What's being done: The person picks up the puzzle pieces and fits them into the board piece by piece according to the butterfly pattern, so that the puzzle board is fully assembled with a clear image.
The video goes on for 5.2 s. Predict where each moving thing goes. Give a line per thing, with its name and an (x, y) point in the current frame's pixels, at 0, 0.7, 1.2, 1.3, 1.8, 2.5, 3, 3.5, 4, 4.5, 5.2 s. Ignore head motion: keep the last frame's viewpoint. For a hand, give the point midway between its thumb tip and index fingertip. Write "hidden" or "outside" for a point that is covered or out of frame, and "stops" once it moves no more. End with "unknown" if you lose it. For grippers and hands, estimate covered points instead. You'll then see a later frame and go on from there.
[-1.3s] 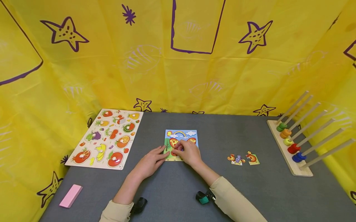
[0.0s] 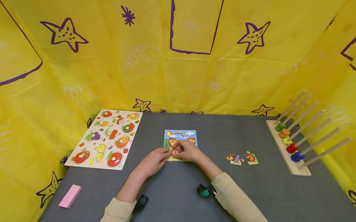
purple butterfly body puzzle piece: (235, 159) (235, 159) (235, 159) (235, 159) (236, 159) (232, 154) (201, 150) (182, 152) stops
right hand: (171, 154) (172, 151) (199, 153) (206, 154) (234, 158) (230, 158) (199, 152) (182, 151) stops

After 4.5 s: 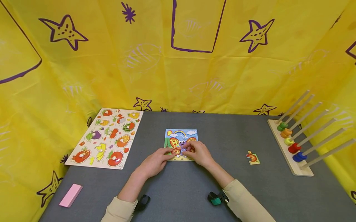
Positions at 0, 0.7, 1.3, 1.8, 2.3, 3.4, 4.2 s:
orange wing corner puzzle piece: (253, 158) (253, 158) (253, 158) (253, 158) (253, 157) (227, 153) (192, 152)
left hand: (170, 158) (170, 158) (179, 159) stops
right hand: (180, 151) (182, 152) (183, 154) (205, 151) (243, 154) (230, 150) (194, 150)

